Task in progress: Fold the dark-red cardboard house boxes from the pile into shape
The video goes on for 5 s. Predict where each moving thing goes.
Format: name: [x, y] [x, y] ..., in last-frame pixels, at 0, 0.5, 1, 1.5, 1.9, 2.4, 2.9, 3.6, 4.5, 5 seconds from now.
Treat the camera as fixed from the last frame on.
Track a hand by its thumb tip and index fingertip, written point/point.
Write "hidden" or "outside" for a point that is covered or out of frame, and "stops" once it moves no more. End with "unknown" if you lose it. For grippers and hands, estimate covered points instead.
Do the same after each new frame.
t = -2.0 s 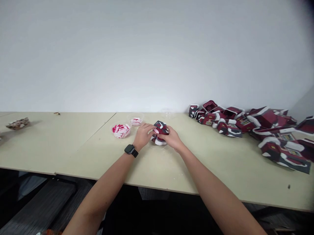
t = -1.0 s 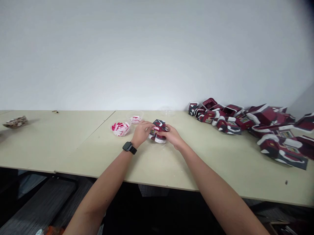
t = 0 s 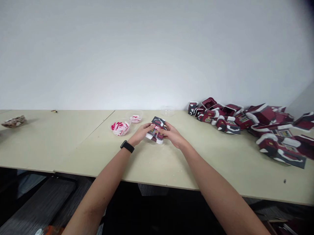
dark-red cardboard house box: [157, 130] [157, 130] [162, 126] [158, 126] [152, 123] [147, 122] [142, 120] [153, 121] [91, 126] [59, 135]
left hand: [155, 125]/[158, 125] [156, 125]/[158, 126] [159, 129]/[155, 120] [162, 130]/[158, 124] [147, 120]/[155, 122] [141, 117]/[152, 117] [137, 117]/[148, 114] [156, 124]/[151, 121] [100, 125]/[85, 122] [66, 131]/[52, 137]
right hand: [156, 128]/[156, 122] [156, 128]/[156, 123] [160, 125]/[163, 121] [162, 122]/[164, 120] [166, 119]/[165, 121] [162, 123]/[163, 121] [160, 126]/[160, 123] [160, 122]/[164, 118] [152, 130]/[151, 124] [154, 129]/[152, 127]

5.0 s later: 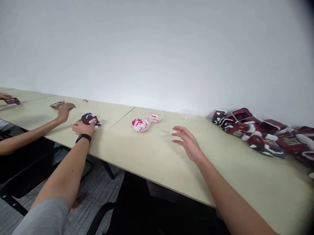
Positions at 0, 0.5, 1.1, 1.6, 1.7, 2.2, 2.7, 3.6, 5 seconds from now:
dark-red cardboard house box: [90, 121] [80, 113] hidden hidden hidden hidden hidden hidden hidden
left hand: [96, 118]/[85, 121] [97, 112]/[96, 115] [179, 125]/[178, 125] [194, 147]/[194, 127] [199, 152]/[198, 130] [195, 144]/[200, 134] [191, 141]/[196, 136] [176, 132]/[176, 116] [175, 131]/[173, 117]
right hand: [177, 130]/[174, 128] [177, 132]/[179, 128] [200, 123]/[188, 122] [199, 126]/[191, 125] [200, 126]/[192, 126] [203, 129]/[196, 129] [200, 128]/[196, 129] [203, 126]/[204, 125] outside

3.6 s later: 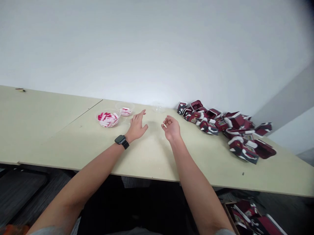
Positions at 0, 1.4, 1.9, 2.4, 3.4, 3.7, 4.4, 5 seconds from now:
dark-red cardboard house box: [243, 150] [245, 142] [163, 138] [146, 116] [155, 115] [154, 116] [151, 120] [147, 119]
left hand: [146, 126]/[146, 110] [146, 124]/[143, 111] [155, 128]/[156, 125] [138, 112]/[141, 115] [147, 125]/[150, 116] [148, 127]/[151, 117] [144, 117]/[143, 111] [146, 119]/[142, 113]
right hand: [168, 118]/[169, 117] [232, 146]/[259, 139] [167, 146]/[162, 128] [146, 124]/[163, 105] [151, 127]/[160, 109] [151, 127]/[160, 109] [160, 130]/[152, 114] [157, 126]/[165, 109]

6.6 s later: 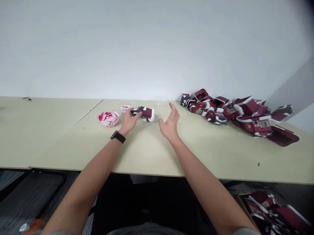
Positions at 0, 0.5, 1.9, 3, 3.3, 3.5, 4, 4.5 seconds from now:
dark-red cardboard house box: [143, 114] [139, 111] [148, 120] [152, 114] [152, 114] [152, 113] [155, 111] [155, 112]
small red-and-white decorative strip: hidden hidden hidden hidden hidden [107, 115] [106, 108] [139, 113]
left hand: [141, 112]/[136, 108] [137, 111]/[131, 107] [151, 117]/[145, 110] [105, 113]/[104, 114] [107, 117]/[107, 116] [108, 117]/[107, 116] [108, 107]/[107, 107] [137, 112]/[137, 111]
right hand: [162, 120]/[169, 104] [162, 120]/[169, 104] [152, 126]/[153, 115] [153, 120]/[159, 114] [153, 119]/[160, 113] stops

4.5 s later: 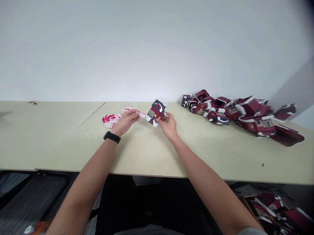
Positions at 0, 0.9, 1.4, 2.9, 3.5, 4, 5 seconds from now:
dark-red cardboard house box: [156, 113] [155, 116] [155, 115] [152, 117] [152, 118] [151, 118] [149, 122]
small red-and-white decorative strip: [141, 115] [147, 121] [147, 119] [147, 121] stops
left hand: [139, 114]/[139, 113] [148, 122]/[146, 121] [149, 119]/[145, 121] [149, 119]/[148, 121] [149, 119]/[148, 122] [149, 119]/[147, 122] [149, 121]/[149, 120]
right hand: [156, 119]/[163, 113] [155, 122]/[160, 115] [155, 121]/[161, 114] [154, 123]/[158, 114] [154, 123]/[157, 114] [154, 124]/[157, 114] [152, 126]/[154, 118]

